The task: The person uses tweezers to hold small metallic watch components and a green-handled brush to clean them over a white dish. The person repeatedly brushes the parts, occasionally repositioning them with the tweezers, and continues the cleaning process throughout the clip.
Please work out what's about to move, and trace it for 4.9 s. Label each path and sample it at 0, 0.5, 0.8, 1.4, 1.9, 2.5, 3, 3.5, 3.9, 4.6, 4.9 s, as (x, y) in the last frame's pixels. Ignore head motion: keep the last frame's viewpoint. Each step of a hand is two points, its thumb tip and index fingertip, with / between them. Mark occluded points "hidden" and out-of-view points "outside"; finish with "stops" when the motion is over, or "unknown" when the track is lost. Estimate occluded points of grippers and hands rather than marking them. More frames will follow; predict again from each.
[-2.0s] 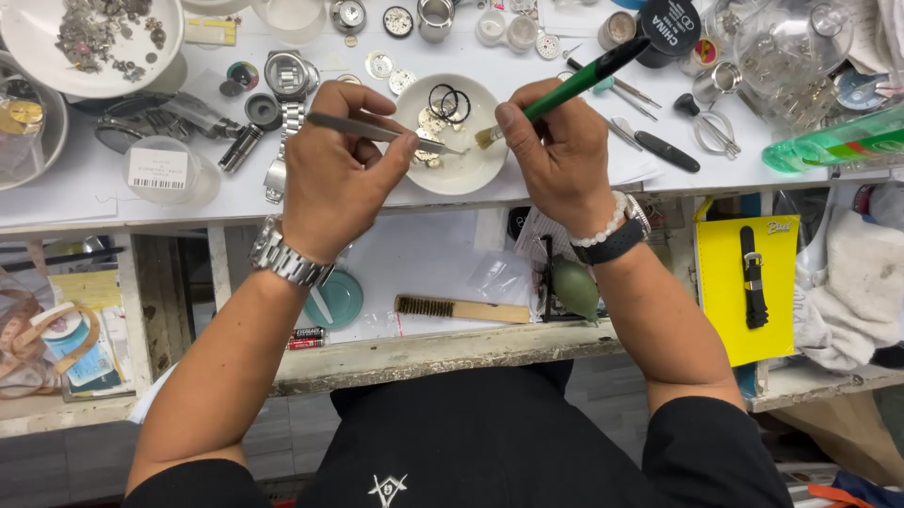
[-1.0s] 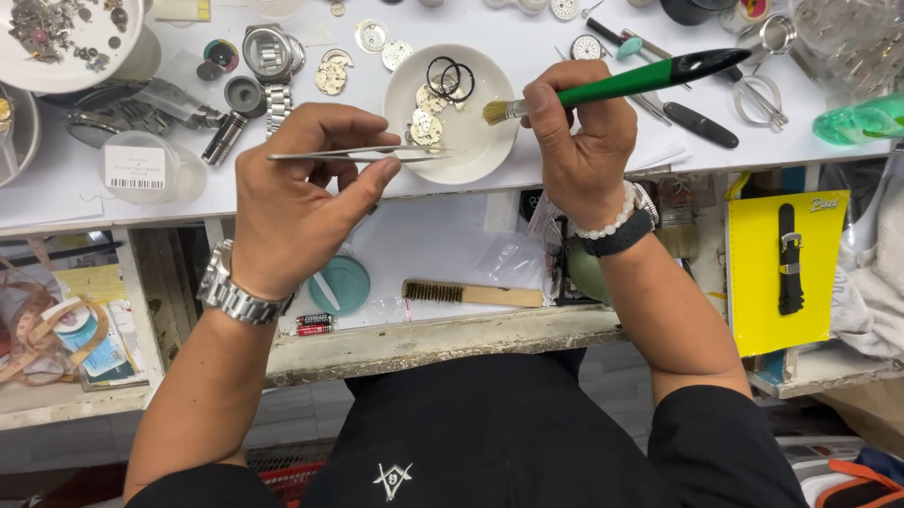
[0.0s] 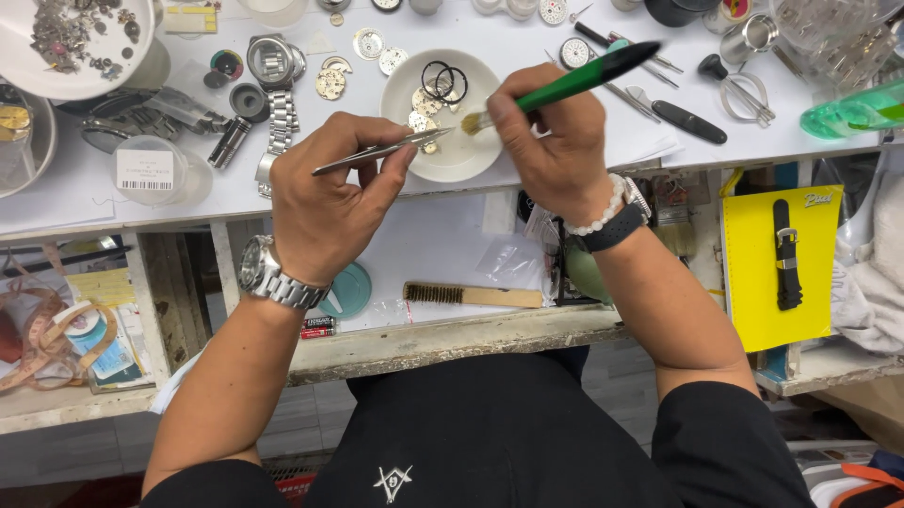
metal tweezers: (379, 151) (383, 147) (382, 143) (345, 169) (364, 156) (362, 137) (384, 147) (392, 142) (369, 170) (383, 158) (384, 147)
green-handled brush: (562, 89) (524, 79) (524, 80) (516, 115) (580, 79) (585, 78) (521, 97) (523, 84) (582, 72) (533, 92) (534, 76)
left hand: (409, 144)/(397, 138) (412, 142)/(400, 135) (412, 136)/(398, 130) (375, 164)/(360, 146) (396, 155)/(379, 139) (392, 137)/(381, 125) (413, 148)/(401, 140) (419, 142)/(406, 130) (400, 175)/(388, 153) (411, 154)/(401, 138) (411, 144)/(400, 129)
right hand: (497, 98)/(499, 104) (469, 94)/(481, 100) (469, 98)/(478, 105) (460, 114)/(455, 118) (513, 83)/(516, 89) (519, 83)/(519, 88) (468, 113)/(471, 118) (473, 94)/(482, 102) (516, 86)/(513, 95) (475, 110)/(483, 111) (479, 90)/(486, 98)

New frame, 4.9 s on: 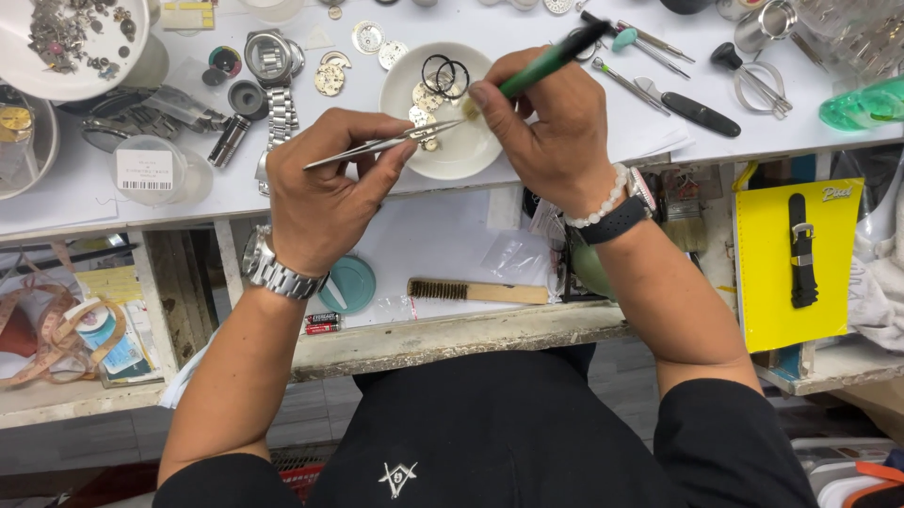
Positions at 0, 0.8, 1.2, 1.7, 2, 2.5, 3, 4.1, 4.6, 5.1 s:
metal tweezers: (381, 145) (341, 194) (381, 170) (393, 175) (386, 178) (357, 208) (355, 205) (281, 120) (347, 123) (394, 209)
green-handled brush: (535, 69) (577, 88) (550, 98) (559, 89) (566, 86) (522, 116) (517, 108) (565, 78) (573, 58) (541, 62)
round metal watch movement plate: hidden hidden (423, 96) (415, 84) (416, 89) (417, 96) (417, 96) (416, 110) (465, 134) (462, 134)
left hand: (409, 142)/(398, 127) (370, 187)/(355, 172) (406, 163)/(398, 149) (381, 157)/(401, 156) (383, 171)/(397, 161) (378, 198)/(370, 190) (379, 201)/(371, 190) (308, 110)/(292, 106) (387, 124)/(367, 110) (406, 206)/(413, 198)
right hand: (478, 85)/(486, 92) (505, 88)/(503, 93) (486, 94)/(486, 82) (493, 86)/(496, 78) (501, 79)/(501, 79) (458, 120)/(458, 108) (457, 106)/(461, 103) (498, 84)/(499, 86) (507, 68)/(514, 72) (480, 85)/(490, 92)

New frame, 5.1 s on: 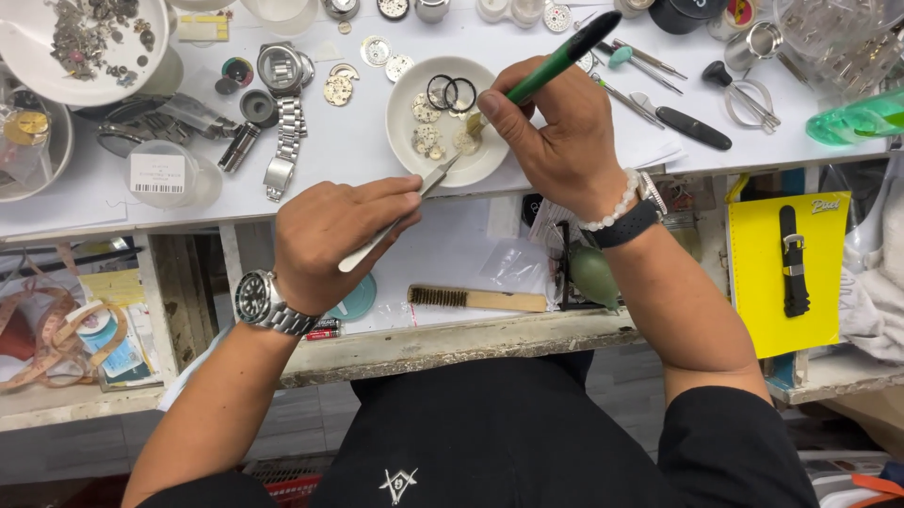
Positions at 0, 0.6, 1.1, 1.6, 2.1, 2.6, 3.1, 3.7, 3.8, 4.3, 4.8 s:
green-handled brush: (542, 75) (514, 64) (505, 63) (512, 59) (511, 42) (515, 56) (501, 54) (499, 61) (506, 52) stops
right hand: (485, 95)/(493, 102) (465, 101)/(479, 104) (463, 87)/(477, 94) (470, 80)/(487, 88) (461, 65)/(477, 71) (468, 71)/(487, 86) (464, 66)/(487, 79) (455, 102)/(464, 107) (466, 72)/(487, 78) (464, 67)/(491, 76) (462, 73)/(489, 85)

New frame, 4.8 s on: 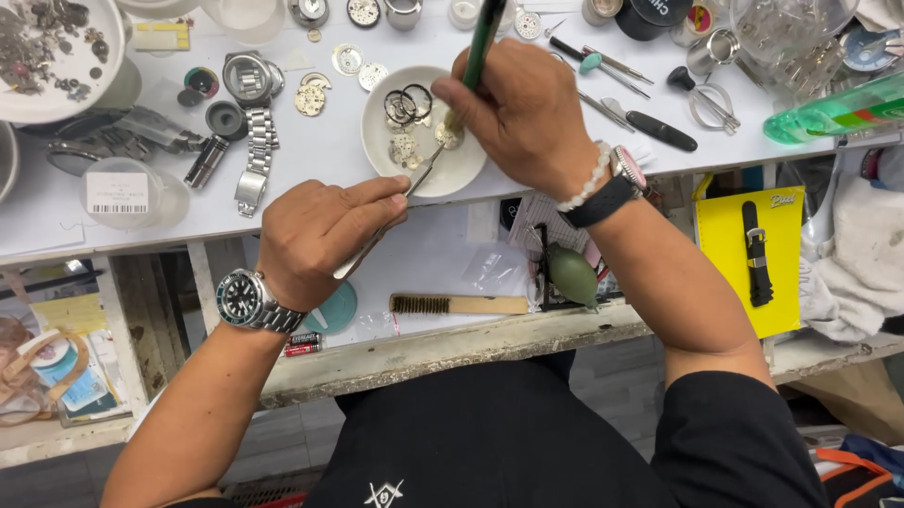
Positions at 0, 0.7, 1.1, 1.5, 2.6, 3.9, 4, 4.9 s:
green-handled brush: (476, 61) (489, 66) (497, 70) (495, 70) (500, 58) (484, 73) (485, 68) (488, 63)
right hand: (439, 83)/(465, 93) (448, 90)/(466, 98) (448, 103)/(456, 109) (444, 113)/(456, 119) (453, 77)/(468, 87) (441, 89)/(452, 95) (444, 89)/(449, 98) (451, 73)/(469, 90)

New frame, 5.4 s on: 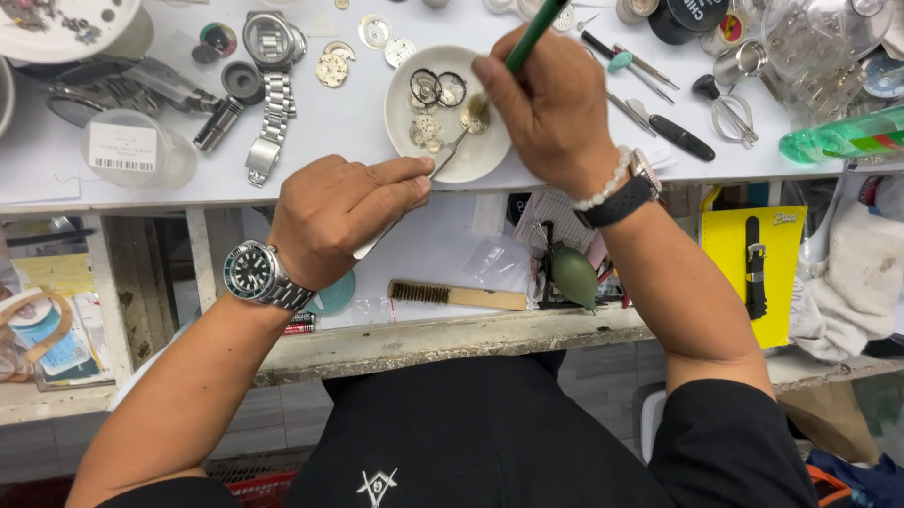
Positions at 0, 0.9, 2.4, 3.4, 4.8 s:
green-handled brush: (518, 54) (591, 39) (527, 54) (507, 63) (523, 56)
left hand: (409, 190)/(422, 180) (414, 200)/(424, 204) (413, 183)/(422, 180) stops
right hand: (480, 60)/(494, 73) (557, 36)/(552, 53) (477, 81)/(478, 91) (460, 95)/(467, 102) (472, 82)/(487, 90)

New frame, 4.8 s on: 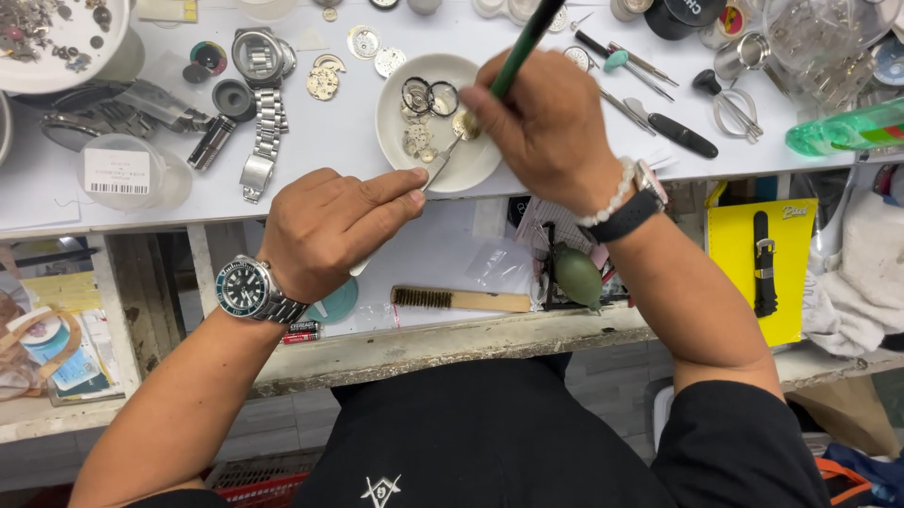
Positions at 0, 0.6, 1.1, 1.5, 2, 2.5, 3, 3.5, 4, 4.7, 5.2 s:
metal tweezers: (407, 206) (355, 125) (414, 209) (410, 206) stops
green-handled brush: (513, 62) (554, 61) (511, 62) (506, 66) (494, 68) (491, 66) (506, 69) (512, 71) (509, 69) (494, 69) (495, 67)
left hand: (405, 195)/(416, 193) (382, 126)/(367, 112) (413, 200)/(424, 195) (412, 195)/(420, 194) (407, 195)/(418, 194) stops
right hand: (462, 91)/(478, 98) (519, 62)/(524, 77) (472, 77)/(482, 80) (461, 88)/(471, 93) (457, 93)/(465, 101) (450, 90)/(460, 93) (472, 78)/(482, 88) (473, 91)/(475, 103) (471, 92)/(477, 103) (452, 100)/(465, 104) (457, 101)/(463, 108)

